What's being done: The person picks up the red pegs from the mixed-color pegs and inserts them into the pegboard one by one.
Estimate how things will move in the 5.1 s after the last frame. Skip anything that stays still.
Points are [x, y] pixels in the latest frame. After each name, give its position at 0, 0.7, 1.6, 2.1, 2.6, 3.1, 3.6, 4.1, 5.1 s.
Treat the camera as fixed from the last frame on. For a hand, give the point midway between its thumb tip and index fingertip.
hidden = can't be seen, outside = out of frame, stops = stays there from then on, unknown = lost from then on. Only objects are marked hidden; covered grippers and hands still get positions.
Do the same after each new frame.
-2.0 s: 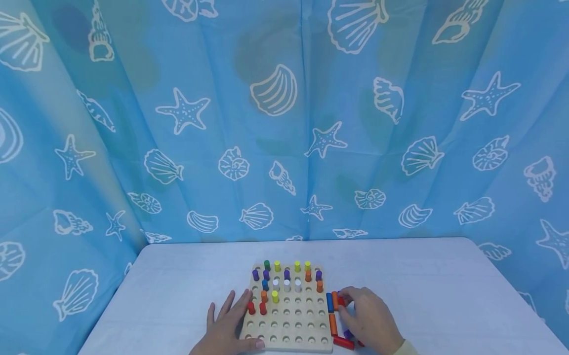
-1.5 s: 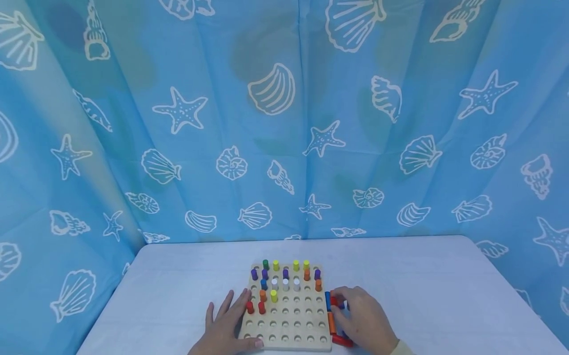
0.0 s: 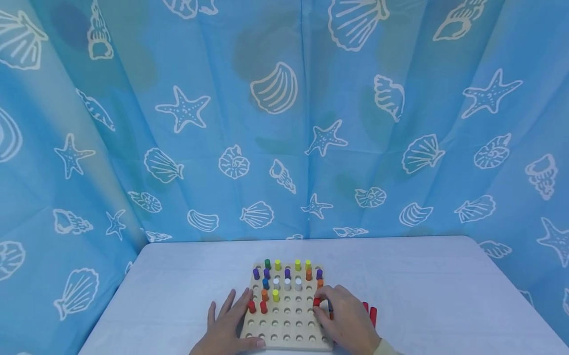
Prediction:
red wooden peg: [317, 303] [303, 304] [289, 303] [282, 305] [279, 305] stops
right hand: [316, 298] [303, 299] [291, 297] [284, 299] stops

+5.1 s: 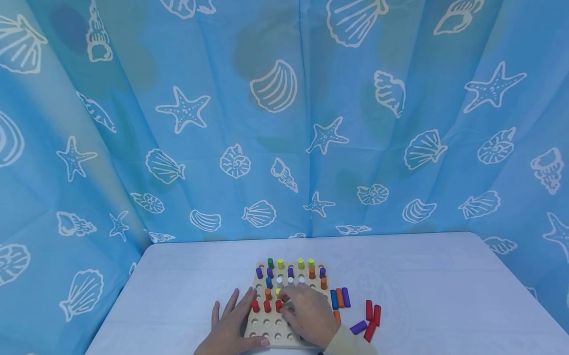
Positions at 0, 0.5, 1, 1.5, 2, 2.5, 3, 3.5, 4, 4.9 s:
red wooden peg: [370, 310] [370, 310] [370, 310] [370, 310] [370, 310] [370, 310] [370, 310] [370, 310] [367, 306] [364, 299]
right hand: [283, 300] [293, 297] [306, 294] [325, 290] [344, 289] [357, 288] [362, 294] [365, 303] [364, 305] [362, 297]

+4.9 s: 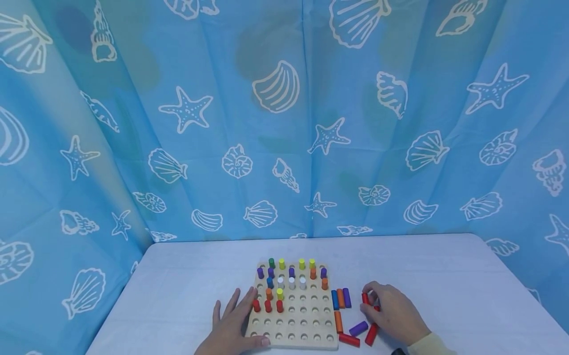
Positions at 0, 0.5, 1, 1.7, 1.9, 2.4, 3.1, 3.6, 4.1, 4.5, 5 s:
red wooden peg: [365, 300] [365, 297] [363, 295] [353, 295] [352, 295] [347, 295] [340, 296] [334, 300] [328, 301] [322, 301] [315, 301]
right hand: [363, 298] [362, 295] [361, 294] [353, 294] [351, 295] [346, 294] [339, 294] [333, 297] [327, 298] [321, 298] [314, 298]

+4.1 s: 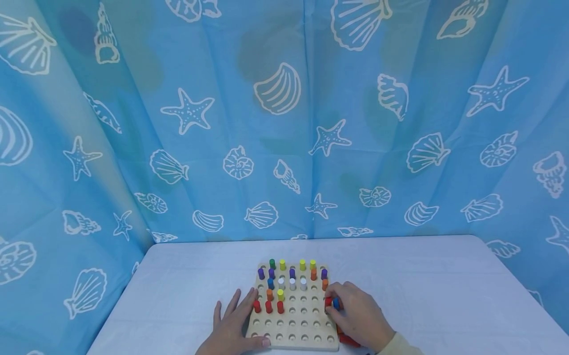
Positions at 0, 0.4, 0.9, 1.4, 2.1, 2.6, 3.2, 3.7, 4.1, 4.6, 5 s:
red wooden peg: [328, 302] [322, 302] [315, 302] [308, 303] [299, 306] [295, 307] stops
right hand: [328, 299] [322, 299] [315, 299] [309, 301] [299, 302] [298, 303] [296, 303] [294, 304] [293, 302] [302, 298] [312, 294]

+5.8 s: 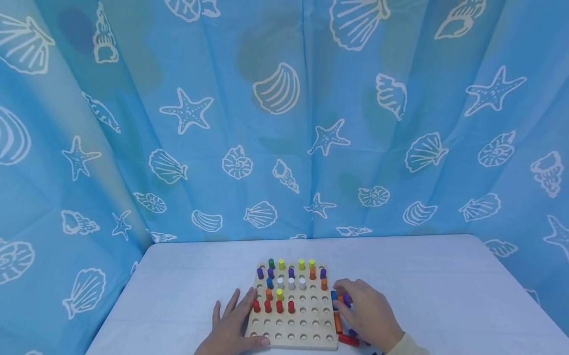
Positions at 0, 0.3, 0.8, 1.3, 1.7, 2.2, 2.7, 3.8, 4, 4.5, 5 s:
right hand: [335, 292] [343, 294] [358, 292] [369, 296] [373, 299] [375, 306] [375, 309] [376, 308] [377, 308] [377, 307] [374, 304]

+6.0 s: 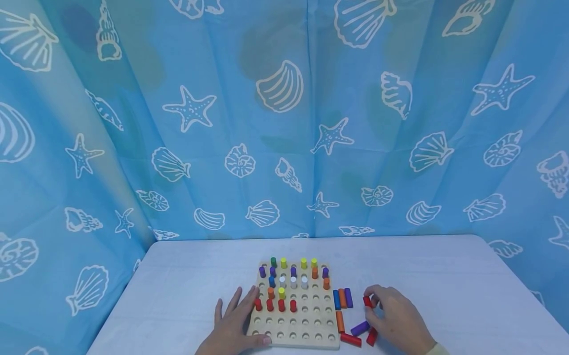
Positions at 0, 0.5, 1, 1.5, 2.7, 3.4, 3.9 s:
red wooden peg: [368, 303] [360, 302] [354, 301] [349, 302] [335, 302] [325, 303] [317, 306]
right hand: [366, 301] [359, 302] [353, 299] [347, 299] [333, 299] [324, 299] [319, 302]

